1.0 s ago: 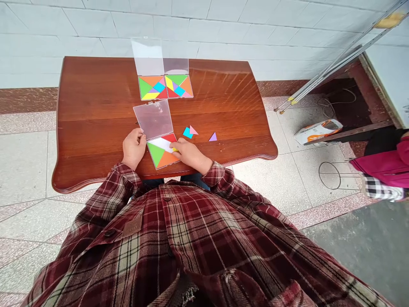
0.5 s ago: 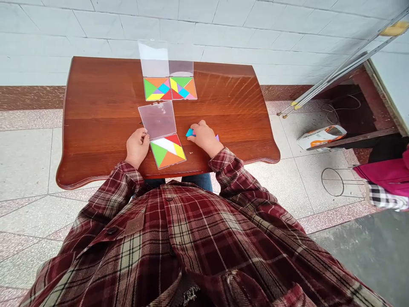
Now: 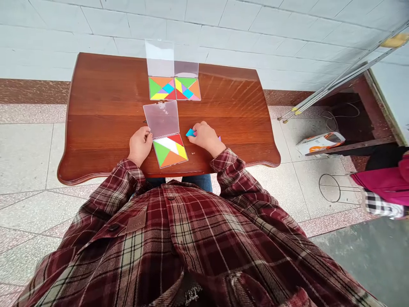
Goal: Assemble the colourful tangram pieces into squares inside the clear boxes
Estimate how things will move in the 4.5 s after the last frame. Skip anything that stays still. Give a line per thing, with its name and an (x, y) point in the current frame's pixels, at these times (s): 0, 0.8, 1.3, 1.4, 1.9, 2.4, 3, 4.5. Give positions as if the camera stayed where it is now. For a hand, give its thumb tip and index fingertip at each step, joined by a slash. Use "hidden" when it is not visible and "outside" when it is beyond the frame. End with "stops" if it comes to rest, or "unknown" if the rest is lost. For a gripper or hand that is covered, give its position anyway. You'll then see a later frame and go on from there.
blue square tangram piece: (190, 133) (167, 143) stops
small pink triangle: (195, 134) (195, 134) (195, 134) (194, 134) (190, 136) (191, 137) hidden (160, 141)
right hand: (190, 137)/(193, 134) (167, 146)/(171, 140) (171, 143)/(172, 142) (178, 138)/(178, 139) (189, 138)/(190, 132) (192, 138)/(190, 135) (197, 138)/(194, 136) (166, 142)/(163, 141)

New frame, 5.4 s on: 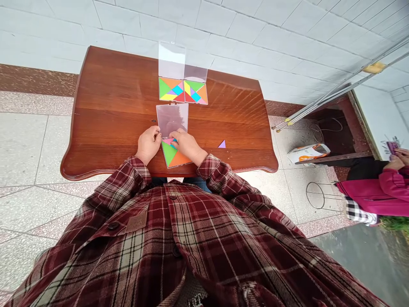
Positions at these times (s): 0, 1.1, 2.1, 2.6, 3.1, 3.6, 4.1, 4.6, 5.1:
small purple triangle: (222, 145) (221, 143) (184, 146) (181, 148) (182, 150) (180, 149) (179, 151) hidden hidden
right hand: (174, 142)/(170, 139) (218, 144)/(222, 142) (185, 148)/(184, 149) (182, 150)/(179, 147) (185, 151)/(181, 148) (182, 148)/(177, 145) (181, 147)/(176, 144) (179, 146)/(173, 142) (173, 144)/(168, 142)

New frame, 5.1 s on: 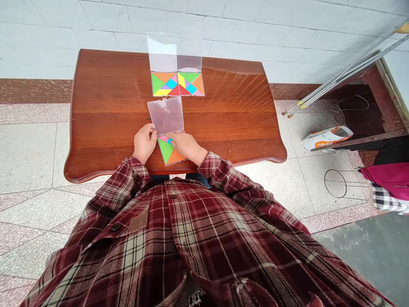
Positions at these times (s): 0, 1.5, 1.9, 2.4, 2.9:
clear plastic tangram box: (171, 133) (167, 133) (172, 133) (212, 109) (210, 79)
blue square tangram piece: (170, 141) (170, 141) (176, 140) (214, 115) (211, 84)
small pink triangle: (165, 138) (165, 138) (169, 136) (209, 109) (206, 78)
small purple triangle: hidden (177, 145) (179, 147) (215, 123) (213, 92)
yellow parallelogram tangram piece: (185, 146) (185, 146) (187, 150) (221, 126) (219, 94)
left hand: (154, 134)/(157, 130) (152, 132)/(152, 130) (158, 130)/(157, 129) (166, 124)/(165, 121) (162, 126)/(163, 126)
right hand: (172, 141)/(166, 139) (194, 144)/(191, 139) (187, 131)/(184, 130) (222, 108)/(221, 108) (221, 76)/(218, 77)

